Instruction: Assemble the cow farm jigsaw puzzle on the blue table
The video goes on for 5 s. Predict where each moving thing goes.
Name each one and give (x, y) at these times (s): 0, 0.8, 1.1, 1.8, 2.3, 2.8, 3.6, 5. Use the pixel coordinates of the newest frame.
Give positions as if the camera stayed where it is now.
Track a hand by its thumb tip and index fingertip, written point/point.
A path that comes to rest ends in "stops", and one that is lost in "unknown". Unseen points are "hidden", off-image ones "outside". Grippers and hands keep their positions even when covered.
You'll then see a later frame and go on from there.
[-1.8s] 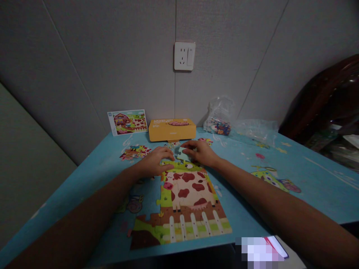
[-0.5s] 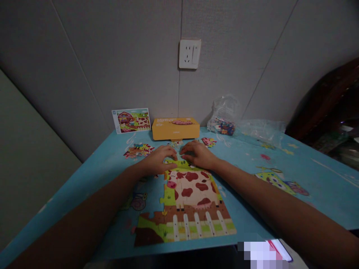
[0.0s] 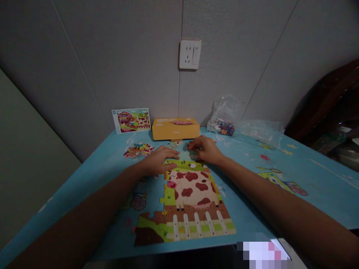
stack of loose puzzle pieces: (139, 151) (139, 151) (139, 151) (143, 149) (145, 150) (147, 149) (152, 148) (174, 150)
left hand: (176, 166)/(179, 161) (176, 166)/(179, 161) (176, 166)/(179, 161) (156, 150)/(144, 146) (150, 145)/(137, 149) (156, 151)/(142, 145) (156, 150)/(148, 140) (174, 160)/(175, 143)
right hand: (196, 150)/(188, 150) (194, 154)/(184, 152) (193, 157)/(182, 157) (193, 149)/(186, 150) (195, 150)/(186, 151) (193, 150)/(186, 151) (193, 150)/(186, 152) (183, 152)/(185, 158)

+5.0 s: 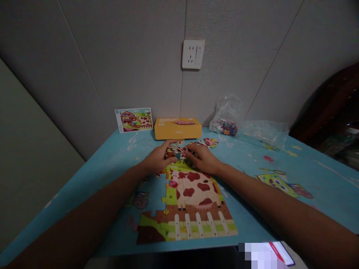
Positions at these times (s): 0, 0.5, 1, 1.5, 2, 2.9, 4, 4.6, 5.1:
teal and brown puzzle piece: hidden hidden hidden hidden hidden hidden (183, 157) (189, 150) (188, 149)
left hand: (176, 159)/(177, 142) (176, 161)/(175, 143) (173, 157)/(173, 150) (176, 158)/(172, 156) (178, 155)/(176, 150) (176, 155)/(176, 145) (178, 160)/(181, 145) (173, 154)/(172, 144) (172, 154)/(173, 144)
right hand: (185, 152)/(187, 158) (180, 160)/(186, 160) (185, 153)/(184, 152) (184, 155)/(180, 146) (181, 160)/(182, 154) (185, 153)/(178, 148) (186, 150)/(188, 150) (192, 142)/(190, 140) (188, 156)/(180, 141)

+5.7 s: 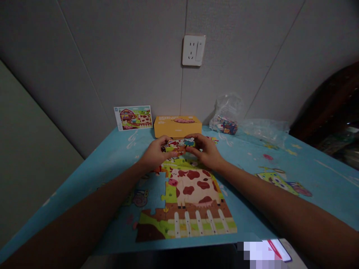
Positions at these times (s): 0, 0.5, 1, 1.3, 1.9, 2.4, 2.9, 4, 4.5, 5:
stack of loose puzzle pieces: (172, 146) (173, 149) (173, 152) (174, 151) (173, 149) (159, 143) (163, 143) stops
teal and brown puzzle piece: (188, 144) (189, 144) (186, 146) (186, 145) (184, 148) (184, 148) (184, 147) (176, 155) (155, 178) (168, 160)
left hand: (179, 154)/(173, 145) (178, 156)/(176, 144) (175, 158)/(179, 146) (177, 159)/(177, 147) (172, 156)/(176, 144) (158, 146)/(159, 136) (161, 145)/(159, 137) (175, 158)/(179, 150) (159, 173)/(158, 169) (167, 162)/(166, 157)
right hand: (187, 148)/(185, 139) (187, 148)/(185, 138) (185, 151)/(183, 141) (185, 149)/(184, 141) (188, 150)/(184, 146) (188, 150)/(189, 150) (188, 152)/(184, 142) (187, 156)/(180, 156) (187, 155)/(181, 155) (183, 157)/(179, 156)

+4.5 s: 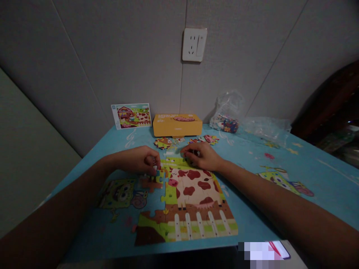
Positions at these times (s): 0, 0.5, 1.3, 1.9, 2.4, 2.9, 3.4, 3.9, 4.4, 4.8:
teal and brown puzzle piece: (154, 179) (168, 161) (207, 137) (205, 139) hidden hidden hidden hidden hidden hidden
tan and green puzzle piece: (163, 142) (163, 142) (163, 142) (162, 142) (162, 140) (188, 139) (200, 141) hidden hidden hidden
red, yellow and white puzzle piece: hidden hidden hidden hidden hidden (163, 144) (162, 143) (167, 140) (185, 141) (186, 140)
left hand: (158, 174)/(157, 169) (167, 162)/(165, 157) (132, 135)/(133, 133) (166, 150)/(160, 141) (163, 149)/(159, 138) (170, 150)/(165, 134) (166, 149)/(159, 143) (169, 149)/(164, 136) (168, 149)/(162, 133) (162, 146)/(159, 142)
right hand: (187, 155)/(180, 155) (183, 157)/(179, 156) (210, 136)/(212, 134) (207, 138)/(208, 133) (193, 143)/(193, 139) (192, 141)/(194, 148) (200, 138)/(208, 146) (197, 138)/(203, 144) (189, 144)/(191, 151) (190, 143)/(191, 150)

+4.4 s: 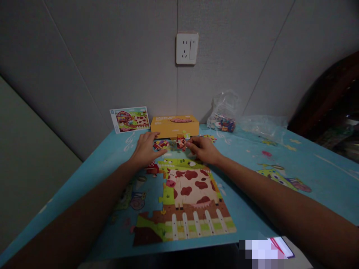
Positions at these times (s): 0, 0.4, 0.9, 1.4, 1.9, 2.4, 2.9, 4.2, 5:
red, yellow and white puzzle piece: (182, 141) (183, 140) (174, 147) (173, 156) (172, 156) (172, 157) (157, 177) stops
left hand: (166, 150)/(160, 135) (161, 148)/(157, 143) (172, 150)/(172, 151) (173, 154)/(171, 154) (169, 152)/(173, 148) (168, 154)/(169, 153) (155, 177)/(152, 177) (155, 179)/(162, 175) (156, 184)/(164, 176)
right hand: (186, 144)/(189, 151) (187, 144)/(188, 150) (180, 149)/(181, 157) (181, 152)/(182, 157) (181, 154)/(182, 158) (180, 159)/(180, 160) stops

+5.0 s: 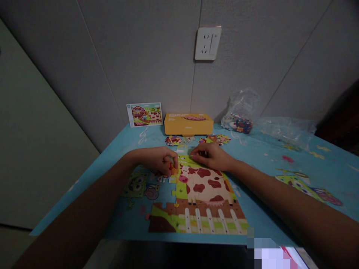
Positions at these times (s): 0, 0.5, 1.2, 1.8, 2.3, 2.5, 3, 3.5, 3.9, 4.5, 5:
left hand: (170, 178)/(176, 171) (169, 177)/(174, 171) (177, 172)/(173, 170) (175, 175)/(171, 173) (174, 176)/(172, 176) (174, 176)/(172, 176) (174, 169)/(169, 168) (169, 155)/(166, 156) (167, 156)/(163, 157) (176, 147)/(172, 137) (169, 167)/(173, 138)
right hand: (193, 157)/(191, 158) (193, 157)/(191, 158) (193, 157)/(191, 159) (193, 157)/(192, 159) (193, 157)/(192, 159) (193, 157)/(192, 159) (193, 157)/(192, 159) (196, 154)/(195, 156) (197, 154)/(195, 151) stops

